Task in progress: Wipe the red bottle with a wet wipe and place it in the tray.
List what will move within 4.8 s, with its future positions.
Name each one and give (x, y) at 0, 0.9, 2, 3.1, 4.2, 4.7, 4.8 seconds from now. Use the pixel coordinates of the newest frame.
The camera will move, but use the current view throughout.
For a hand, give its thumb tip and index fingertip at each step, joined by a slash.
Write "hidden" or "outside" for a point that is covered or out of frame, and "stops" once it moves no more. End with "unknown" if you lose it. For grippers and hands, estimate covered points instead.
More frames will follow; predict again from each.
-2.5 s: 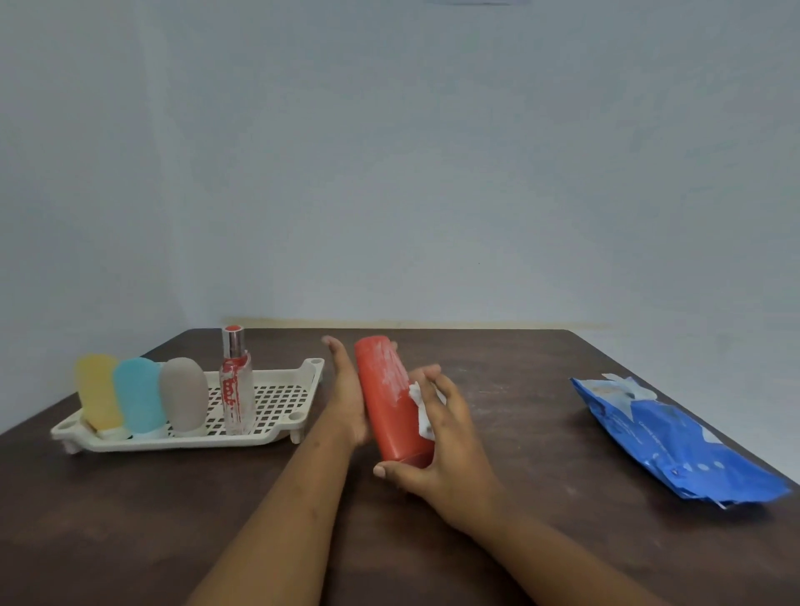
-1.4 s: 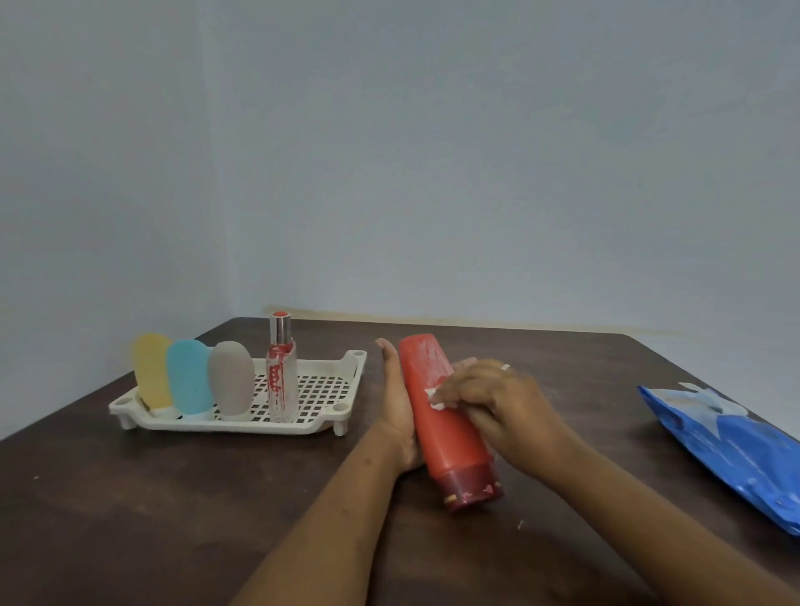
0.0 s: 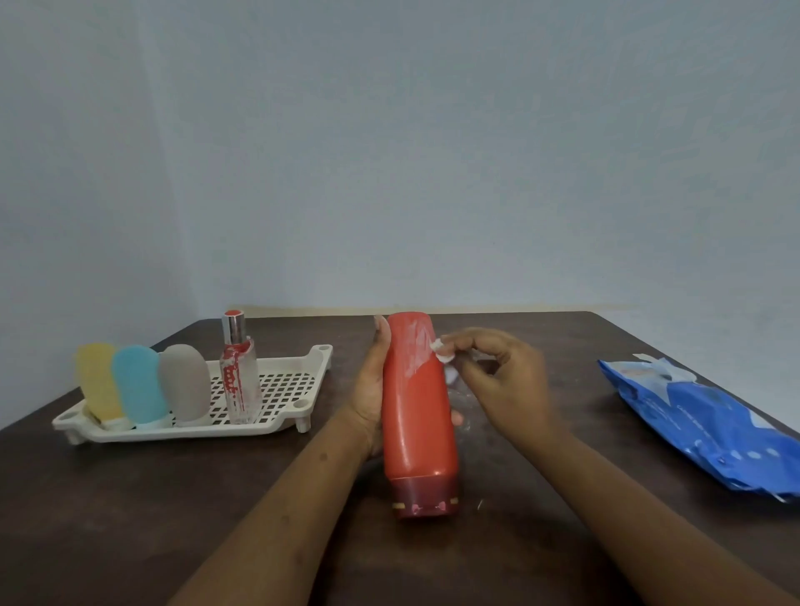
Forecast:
white wet wipe: (444, 355) (450, 332) (437, 362) (407, 378) (411, 390) (445, 329) (463, 323)
left hand: (392, 326)/(460, 357) (403, 323)/(472, 367) (382, 321)/(458, 352) (386, 322)/(451, 371) (362, 314)/(434, 354) (384, 316)/(470, 357) (387, 317)/(470, 366)
right hand: (453, 353)/(438, 348) (469, 327)/(445, 319) (442, 357)/(433, 364) (427, 376)/(397, 366) (410, 390)/(406, 369) (446, 326)/(458, 334) (462, 319)/(471, 325)

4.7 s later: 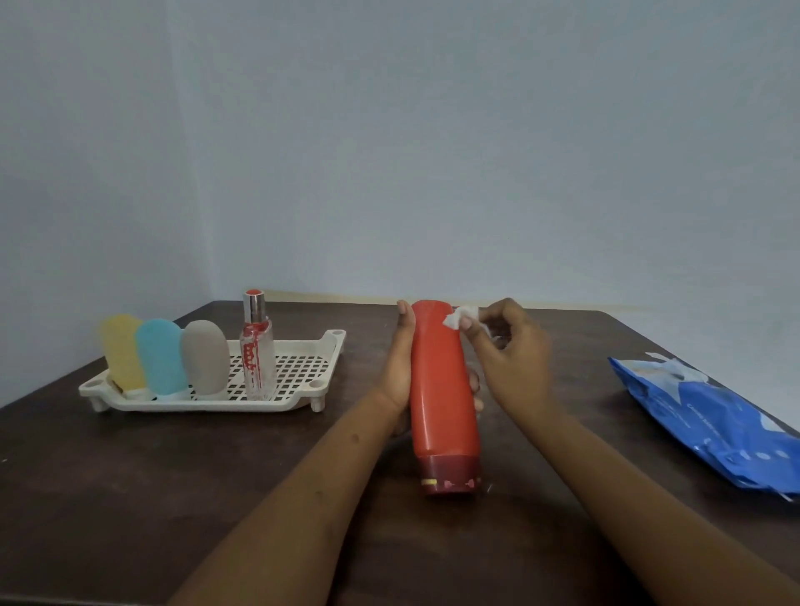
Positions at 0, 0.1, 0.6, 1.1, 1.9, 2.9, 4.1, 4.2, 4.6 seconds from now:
red plastic bottle: (442, 396) (445, 399) (425, 392) (424, 397) (426, 399) (419, 396) (427, 402) (425, 402) (419, 401)
white wet wipe: (461, 319) (479, 314) (448, 348) (463, 325) hidden (423, 319) (424, 301) (429, 298) (441, 298)
left hand: (403, 302)/(485, 347) (406, 303)/(484, 356) (392, 299)/(468, 353) (391, 303)/(459, 367) (426, 304)/(477, 345) (416, 314)/(461, 351) (460, 337)/(470, 358) (459, 337)/(468, 358) (446, 337)/(459, 367)
right hand: (462, 316)/(474, 324) (478, 310)/(487, 316) (447, 354)/(450, 346) (468, 331)/(465, 315) (418, 306)/(407, 314) (431, 314)/(419, 304) (434, 287)/(424, 309) (440, 289)/(437, 314) (447, 302)/(446, 324)

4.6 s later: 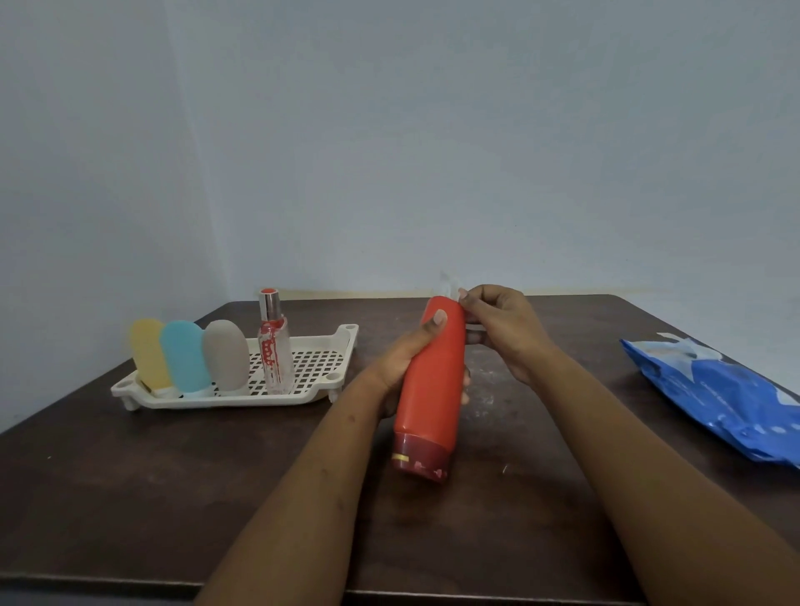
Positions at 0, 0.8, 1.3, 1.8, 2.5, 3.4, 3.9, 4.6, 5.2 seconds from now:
red plastic bottle: (432, 387) (429, 378) (419, 361) (420, 363) (393, 350) (364, 328) (378, 327) (359, 278) (316, 291)
white wet wipe: (450, 287) (455, 295) (436, 314) (428, 307) (427, 402) (426, 328) (461, 337) (445, 361) (439, 373)
left hand: (456, 323)/(470, 354) (446, 316)/(463, 336) (423, 298)/(440, 313) (410, 291)/(432, 308) (383, 290)/(391, 317) (308, 306)/(334, 311) (323, 299)/(347, 305) (356, 222)/(350, 234) (338, 254)/(311, 247)
right hand: (456, 291)/(456, 313) (452, 299)/(447, 305) (439, 322)/(433, 323) (429, 311)/(428, 310) (434, 405)/(426, 393) (429, 347)/(430, 338) (458, 346)/(467, 341) (443, 365)/(455, 365) (438, 375)/(448, 378)

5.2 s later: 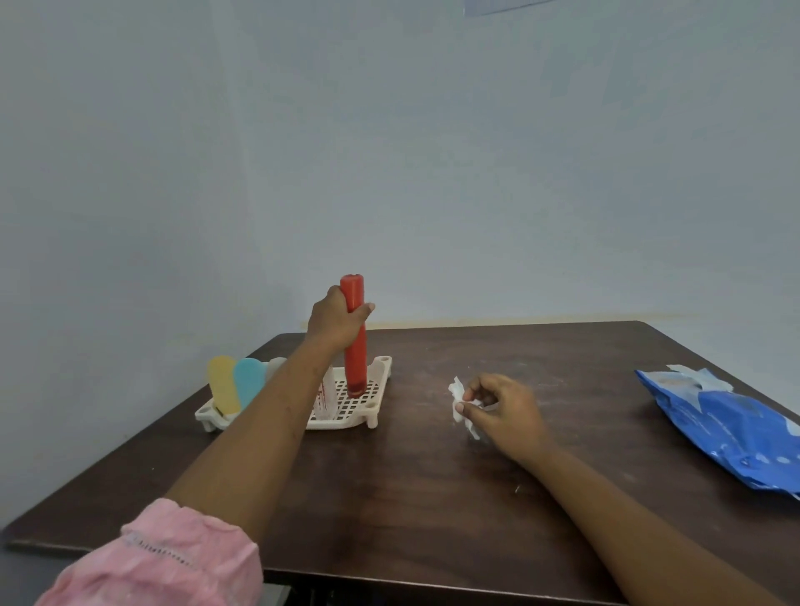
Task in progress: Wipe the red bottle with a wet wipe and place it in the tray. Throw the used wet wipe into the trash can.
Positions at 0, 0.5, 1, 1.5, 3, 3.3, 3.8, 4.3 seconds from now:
red plastic bottle: (355, 335) (353, 352) (347, 354) stops
white wet wipe: (461, 404) (461, 410) (458, 410) (461, 407) outside outside outside outside
left hand: (373, 301)/(350, 294) (364, 324)/(345, 293) (361, 329)/(339, 294) (280, 288)/(283, 290) outside outside outside outside
right hand: (460, 406)/(469, 408) (458, 408)/(468, 412) (456, 410)/(465, 413) (462, 409)/(469, 412) outside outside outside outside

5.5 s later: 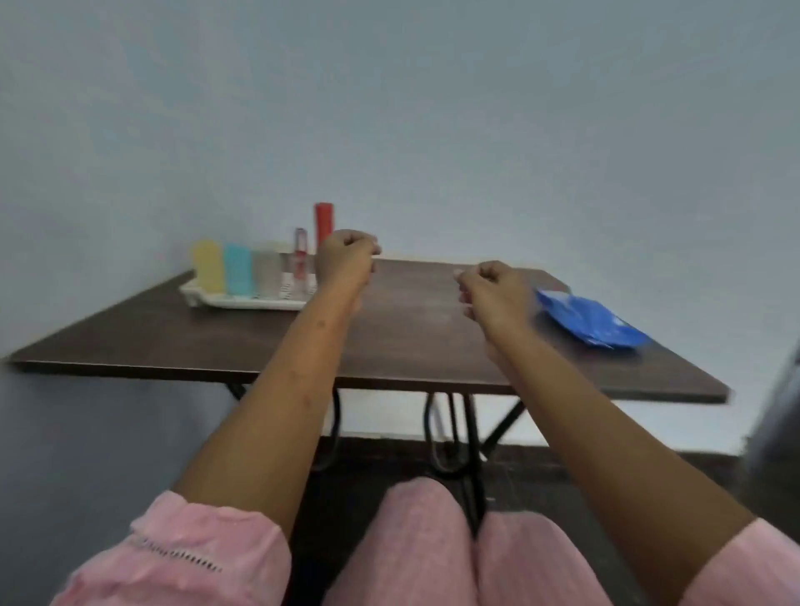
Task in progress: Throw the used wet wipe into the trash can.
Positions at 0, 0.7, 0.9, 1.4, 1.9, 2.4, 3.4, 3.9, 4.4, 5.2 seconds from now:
red plastic bottle: (325, 244) (325, 244) (325, 244) (331, 251) (351, 249) (366, 250) (421, 250) (449, 251) (465, 250) (467, 250)
white perforated plastic tray: (266, 289) (266, 289) (278, 296) (283, 294) (301, 291) (316, 290) (375, 286) (403, 285) (418, 282) (420, 281)
left hand: (372, 249)/(378, 241) (166, 284)/(178, 272) (171, 287)/(191, 280) (187, 287)/(202, 279) (212, 286)/(225, 275) (230, 283)/(242, 275) (297, 282)/(306, 272) (328, 280)/(337, 271) (345, 281)/(352, 269) (348, 281)/(352, 267)
right hand: (457, 275)/(466, 283) (352, 286)/(344, 281) (350, 289)/(339, 281) (356, 290)/(349, 280) (371, 284)/(371, 251) (384, 281)/(386, 259) (440, 279)/(435, 265) (467, 280)/(467, 263) (481, 277)/(483, 262) (481, 278)/(481, 261)

